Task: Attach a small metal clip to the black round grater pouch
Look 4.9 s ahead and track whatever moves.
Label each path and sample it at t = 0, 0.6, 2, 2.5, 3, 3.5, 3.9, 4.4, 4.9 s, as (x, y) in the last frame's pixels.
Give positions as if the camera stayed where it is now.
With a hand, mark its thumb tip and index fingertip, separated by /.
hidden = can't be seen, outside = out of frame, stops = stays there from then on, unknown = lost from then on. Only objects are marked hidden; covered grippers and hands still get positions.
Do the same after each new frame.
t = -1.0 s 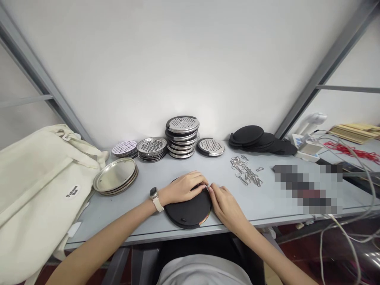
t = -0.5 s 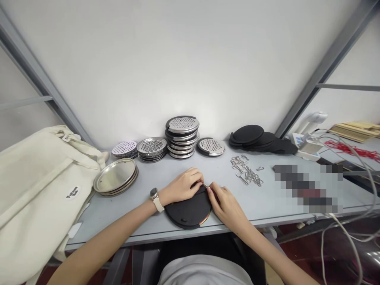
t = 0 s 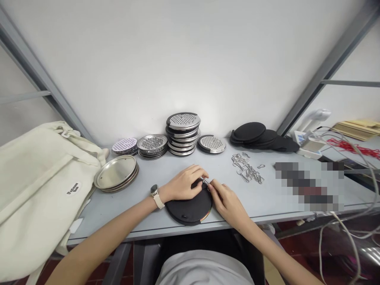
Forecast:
left hand: (201, 182)/(208, 180) (206, 189)/(210, 184) stops

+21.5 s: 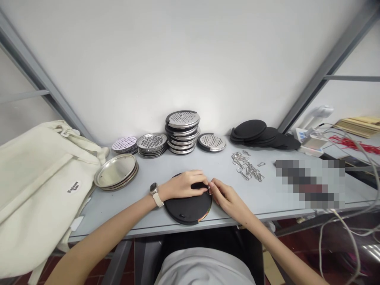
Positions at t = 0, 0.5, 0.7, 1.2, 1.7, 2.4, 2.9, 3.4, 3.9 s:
right hand: (211, 185)/(214, 195) (214, 180)/(211, 197) (213, 181)/(213, 197) (209, 194)/(210, 194) (207, 194)/(210, 195) (209, 187)/(214, 198) (209, 188)/(210, 195) (209, 190)/(206, 193) (210, 190)/(209, 195)

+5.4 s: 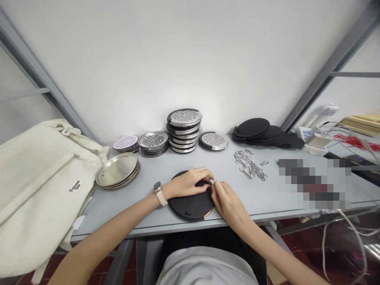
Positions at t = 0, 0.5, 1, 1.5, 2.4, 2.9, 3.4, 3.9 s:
right hand: (213, 189)/(213, 197) (212, 188)/(212, 192) (212, 187)/(212, 192) (213, 187)/(213, 194) (213, 186)/(213, 193) stops

